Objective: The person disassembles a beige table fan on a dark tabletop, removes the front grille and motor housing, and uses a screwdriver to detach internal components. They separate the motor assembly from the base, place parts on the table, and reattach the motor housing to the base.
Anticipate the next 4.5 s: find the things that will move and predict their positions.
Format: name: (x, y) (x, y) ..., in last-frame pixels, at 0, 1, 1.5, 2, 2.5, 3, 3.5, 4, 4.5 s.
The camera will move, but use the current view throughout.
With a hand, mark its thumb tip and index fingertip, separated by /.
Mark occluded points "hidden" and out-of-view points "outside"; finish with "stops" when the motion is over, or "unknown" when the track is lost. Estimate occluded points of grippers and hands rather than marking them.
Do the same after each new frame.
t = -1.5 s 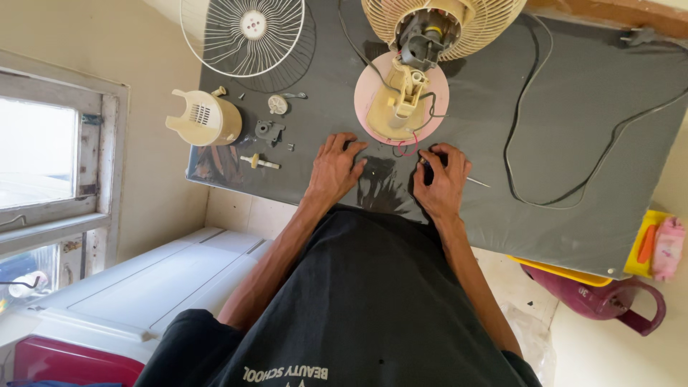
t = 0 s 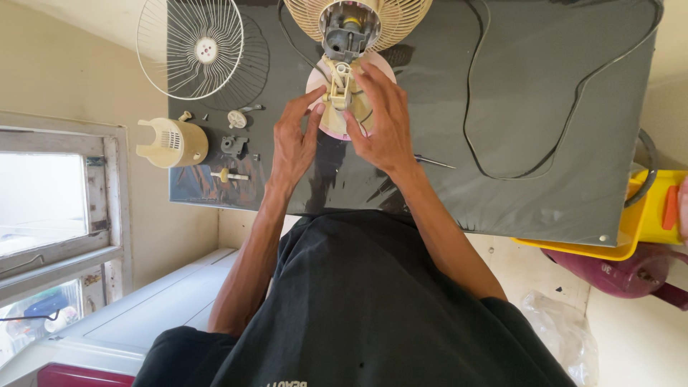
small beige plastic knob: (326, 97) (332, 99) (331, 100) (332, 99) (332, 95) (335, 102) (340, 104) (337, 96) (332, 102)
left hand: (321, 107)/(321, 87) (324, 103)/(326, 88) (319, 100)/(319, 86) (313, 100)/(316, 88) (320, 87)/(319, 88) (315, 91)/(321, 91) (327, 89)/(328, 111) (324, 104)/(325, 105) (316, 96)/(323, 88)
right hand: (347, 117)/(358, 74) (333, 115)/(334, 83) (348, 109)/(329, 88) (346, 109)/(330, 86) (348, 114)/(333, 91) (346, 112)/(331, 87) (339, 112)/(327, 88) (334, 112)/(328, 90) (333, 113)/(331, 82)

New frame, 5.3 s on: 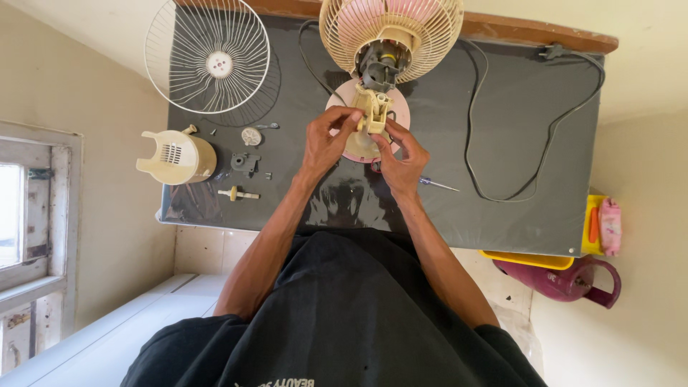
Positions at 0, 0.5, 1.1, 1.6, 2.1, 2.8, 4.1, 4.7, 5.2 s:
left hand: (357, 116)/(359, 112) (352, 125)/(360, 112) (355, 116)/(351, 104) (358, 128)/(357, 118) (356, 118)/(356, 113) (353, 115)/(350, 124) (358, 119)/(358, 116) (354, 115)/(354, 109) (352, 117)/(352, 112)

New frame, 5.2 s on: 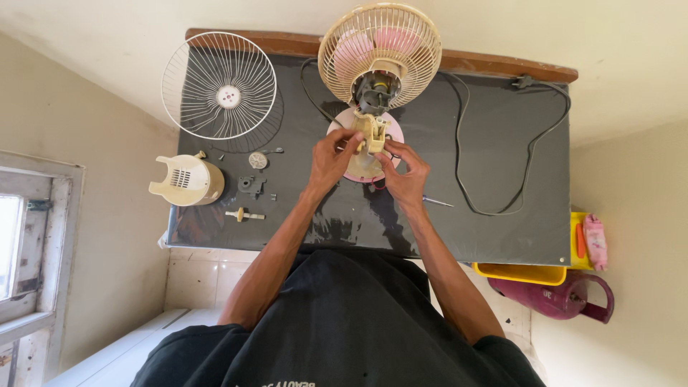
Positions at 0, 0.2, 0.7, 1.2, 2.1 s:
left hand: (360, 137)/(359, 133) (360, 131)/(364, 125) (363, 144)/(355, 155) (359, 135)/(361, 138) (361, 152)/(360, 139)

